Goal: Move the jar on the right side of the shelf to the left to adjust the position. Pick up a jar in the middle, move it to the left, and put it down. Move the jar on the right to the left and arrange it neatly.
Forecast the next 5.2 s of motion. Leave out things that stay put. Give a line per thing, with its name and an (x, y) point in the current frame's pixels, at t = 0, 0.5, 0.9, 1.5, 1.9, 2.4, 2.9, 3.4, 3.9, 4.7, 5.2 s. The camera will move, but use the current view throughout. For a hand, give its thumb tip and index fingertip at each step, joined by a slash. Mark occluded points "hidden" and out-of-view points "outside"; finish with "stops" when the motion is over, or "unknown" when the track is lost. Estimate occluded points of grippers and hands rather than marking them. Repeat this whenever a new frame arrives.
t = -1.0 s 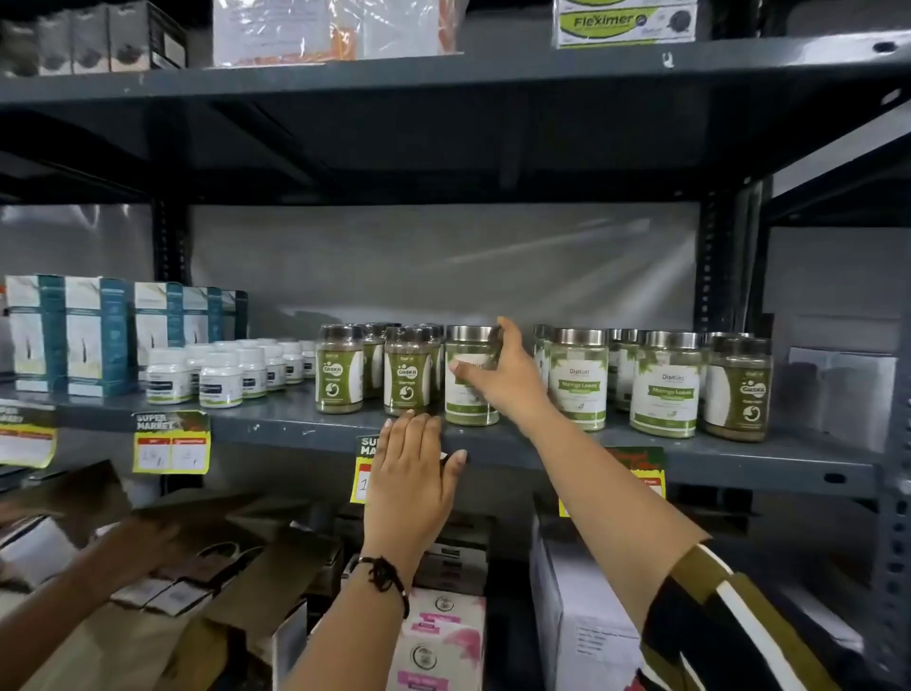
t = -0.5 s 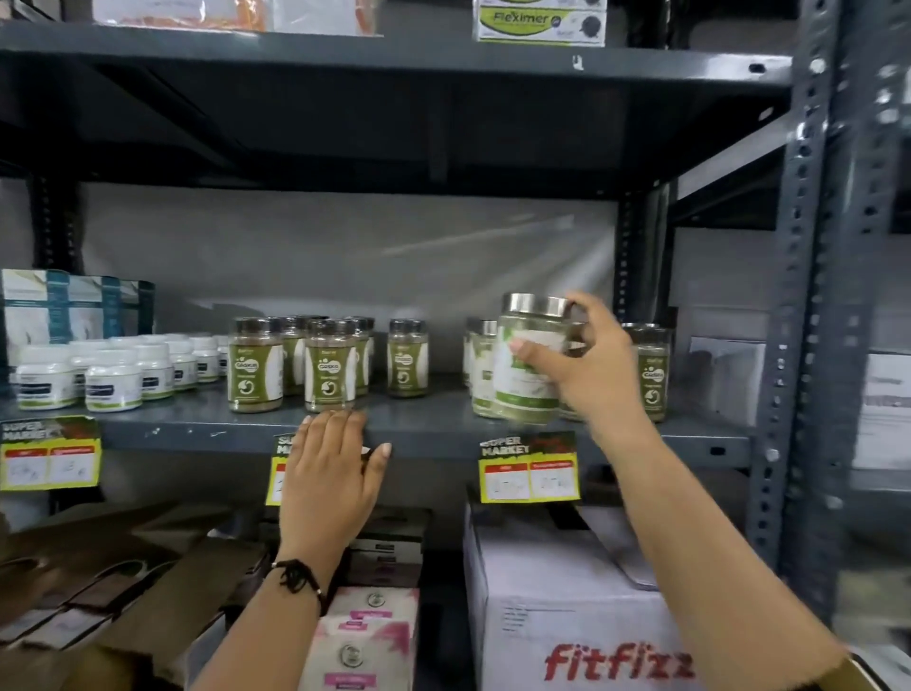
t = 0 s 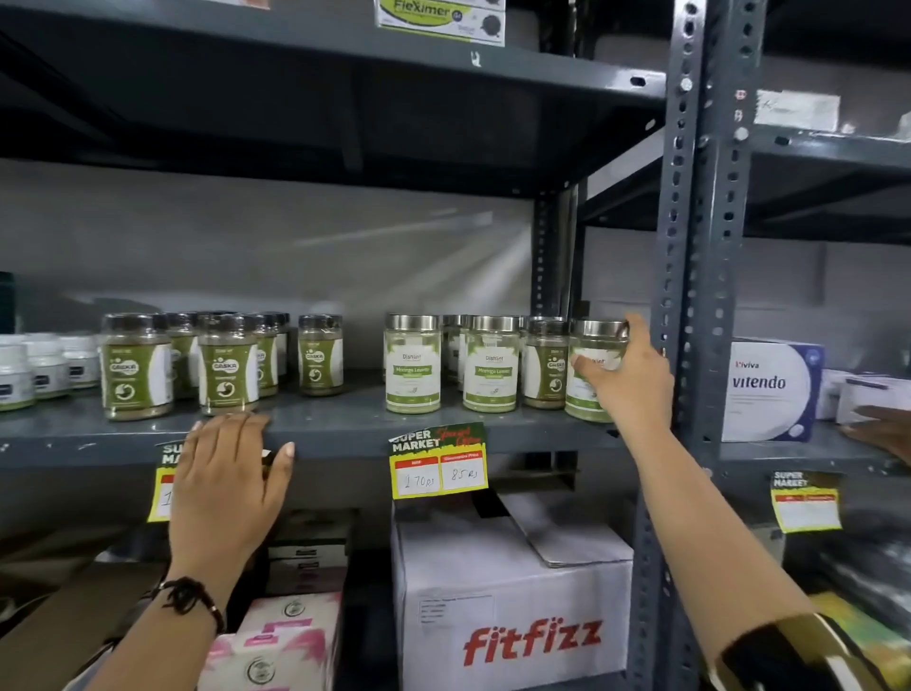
silver-lidded jar with white and green label: (595, 370) (578, 367) (578, 367) (578, 367) (578, 367) (578, 367) (578, 367) (578, 367) (583, 363) (567, 363) (565, 363)
dark-lidded jar with olive green label: (545, 363) (545, 363) (545, 363) (408, 351) (309, 365) (314, 364) (303, 363) stops
left hand: (284, 444)/(256, 429) (285, 446)/(255, 431) (285, 446)/(255, 431) (281, 447)/(256, 433) (281, 448)/(261, 432) (283, 446)/(264, 429) (283, 447)/(264, 428) (283, 446)/(263, 430) (289, 438)/(262, 431) (376, 444)/(357, 426) (378, 444)/(356, 427)
right hand: (576, 353)/(629, 311) (567, 333)/(584, 287) (532, 346)/(551, 321) (393, 310)/(430, 293) (283, 336)/(321, 319) (293, 398)/(325, 377) (279, 407)/(316, 393) (279, 406)/(318, 393) (548, 351)/(571, 321) (542, 398)/(594, 368) (541, 397)/(588, 379)

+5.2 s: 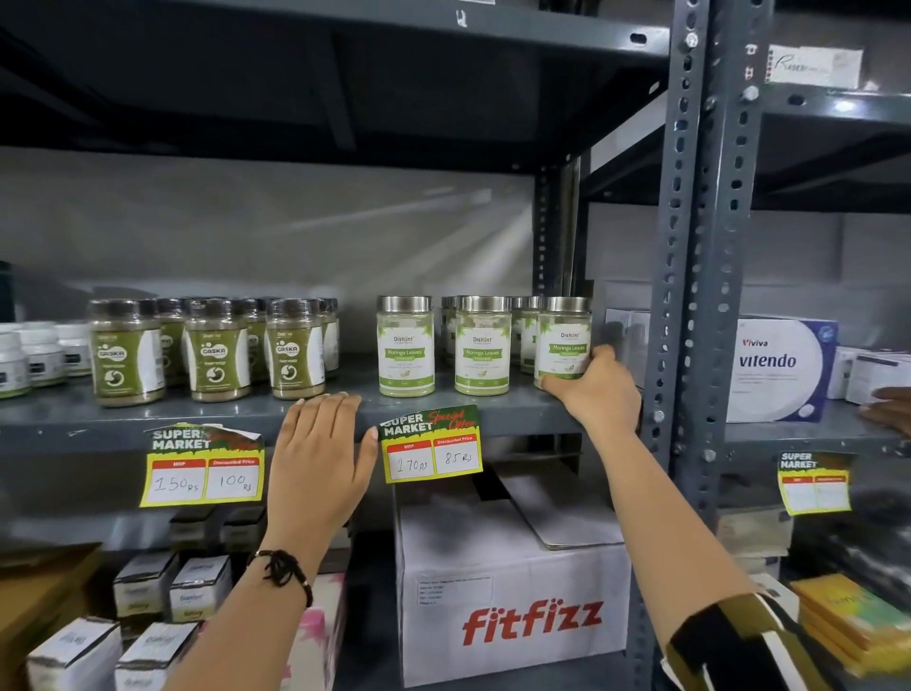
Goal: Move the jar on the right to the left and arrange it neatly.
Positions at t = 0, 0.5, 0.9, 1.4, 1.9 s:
right hand: (539, 379)/(588, 360) (544, 380)/(595, 355) (454, 374)/(497, 368) (460, 377)/(503, 375) (461, 378)/(502, 376)

